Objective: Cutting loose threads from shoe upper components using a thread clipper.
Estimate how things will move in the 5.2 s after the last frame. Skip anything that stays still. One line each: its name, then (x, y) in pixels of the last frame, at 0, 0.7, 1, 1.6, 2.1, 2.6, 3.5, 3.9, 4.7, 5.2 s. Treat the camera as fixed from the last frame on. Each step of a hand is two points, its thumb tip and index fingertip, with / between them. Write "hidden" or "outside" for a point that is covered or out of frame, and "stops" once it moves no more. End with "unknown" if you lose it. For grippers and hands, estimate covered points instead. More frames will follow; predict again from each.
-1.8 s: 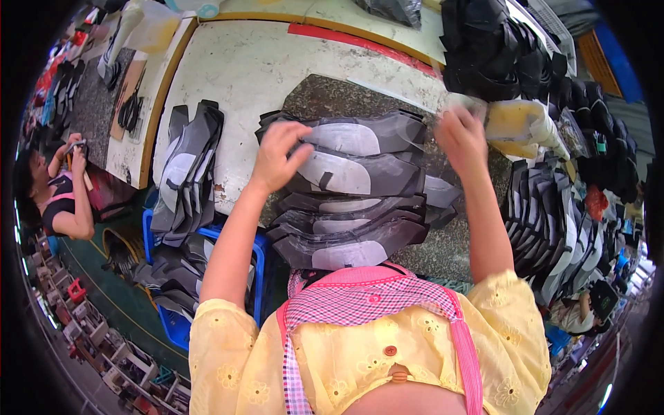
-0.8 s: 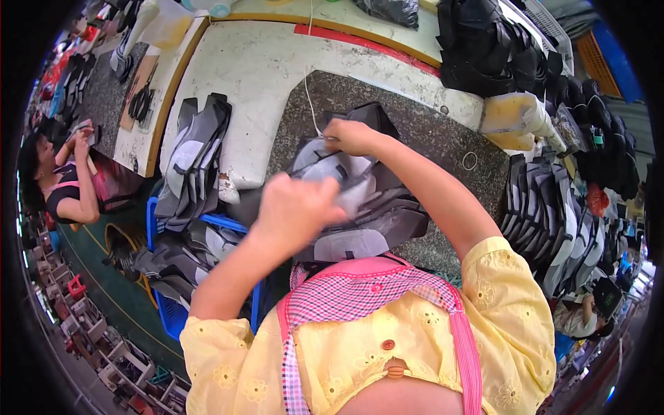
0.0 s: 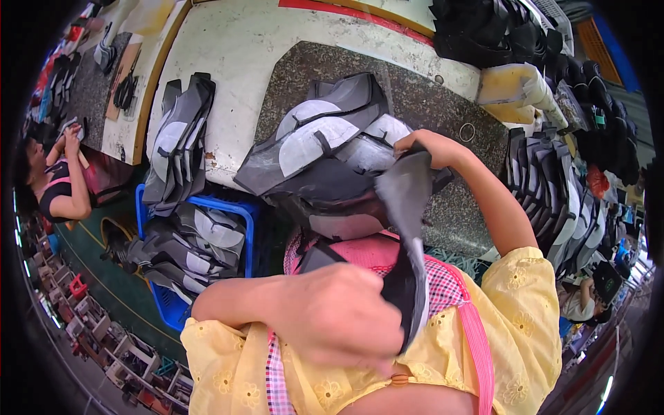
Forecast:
metal thread clipper: (362, 122) (426, 143) (429, 158) (349, 151) (343, 140) (351, 135) (346, 144) (338, 149) (362, 139) (363, 129)
black and gray shoe upper: (410, 244) (343, 161) (324, 167) (317, 166) (322, 162) (328, 158) (322, 165) (320, 165) (331, 161) (333, 157)
thin white cord: (350, 79) (425, 102) (362, 97) (370, 76) (370, 77) (378, 80) (361, 79) (357, 82) hidden hidden
left hand: (383, 369)/(379, 347) (325, 144)/(317, 119) (359, 199)/(362, 198) (284, 147)/(282, 158) (274, 148)/(261, 153) (313, 141)/(317, 133) (288, 148)/(284, 153) (290, 148)/(285, 153) (319, 157)/(320, 146) (330, 141)/(332, 140)
right hand: (403, 159)/(402, 158) (402, 148)/(394, 154) (414, 141)/(415, 124) (345, 156)/(348, 148) (339, 145)/(343, 137) (357, 141)/(358, 131) (341, 147)/(338, 140) (335, 156)/(330, 147) (350, 140)/(353, 136) (347, 131)/(350, 130)

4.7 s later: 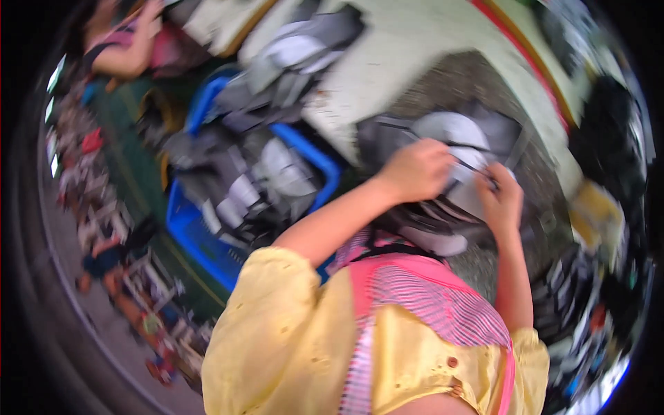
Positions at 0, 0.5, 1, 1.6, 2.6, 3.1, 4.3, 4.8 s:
metal thread clipper: (491, 184) (497, 177) (476, 170) (516, 191) (511, 179) (543, 159) (490, 174) (517, 197)
black and gray shoe upper: (456, 185) (457, 179) (444, 184) (456, 184) (462, 194) (459, 200) (447, 173) (197, 3)
stack of black and gray shoe uppers: (436, 207) (436, 207) (436, 207) (436, 207) (436, 207) (436, 207) (464, 191) (450, 171)
thin white cord: hidden hidden (518, 136) (554, 159) (547, 149) hidden hidden hidden
left hand: (446, 172)/(453, 163) (459, 162)/(458, 161) (440, 170)/(454, 160) (441, 165)/(443, 156) (492, 183)/(491, 170) (493, 185)/(490, 179) (465, 144)/(490, 145) outside
right hand: (481, 177)/(485, 175) (483, 168)/(485, 168) (475, 177)/(481, 177) (510, 192)/(516, 186) (506, 183)/(514, 178) (541, 167)/(551, 165) (488, 177)/(485, 166) (492, 197)/(492, 186)

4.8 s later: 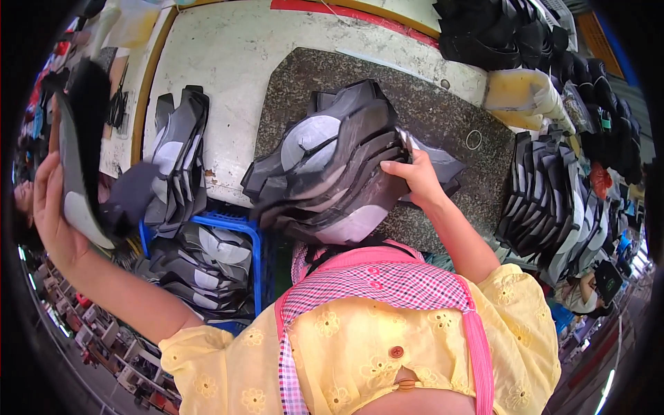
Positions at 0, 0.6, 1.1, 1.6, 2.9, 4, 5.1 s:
metal thread clipper: (409, 148) (420, 149) (364, 28) (358, 46) (394, 153) (384, 147) (400, 138)
black and gray shoe upper: (81, 192) (179, 168) stops
stack of black and gray shoe uppers: (332, 171) (337, 168) (341, 156) (339, 163) (324, 170) (329, 159) (334, 163)
thin white cord: hidden hidden (334, 5) (339, 8) (392, 117) (402, 99) (376, 84)
left hand: (65, 164)/(66, 143) (321, 156)/(307, 125) (329, 143)/(325, 122) (362, 145)/(359, 127) (299, 207)/(299, 215) (370, 193)/(366, 169) (384, 108)/(374, 110)
right hand: (381, 167)/(378, 155) (405, 155)/(407, 148) (354, 36)/(365, 25) (360, 56)/(369, 58) (393, 165)/(394, 169) (388, 151)/(392, 142) (400, 146)/(404, 134)

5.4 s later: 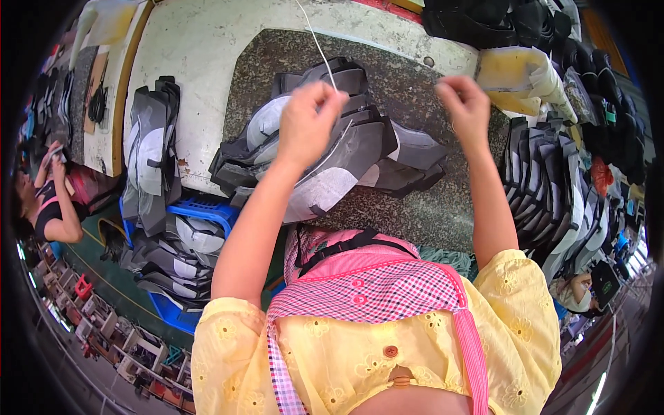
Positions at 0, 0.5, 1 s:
metal thread clipper: (377, 154) (385, 243) (451, 241)
thin white cord: (324, 57) (342, 114) (460, 137)
left hand: (352, 102)/(343, 111) (373, 224)/(370, 235) (373, 181)/(373, 160)
right hand: (420, 97)/(424, 86) (383, 203)/(363, 189) (443, 240)/(446, 239)

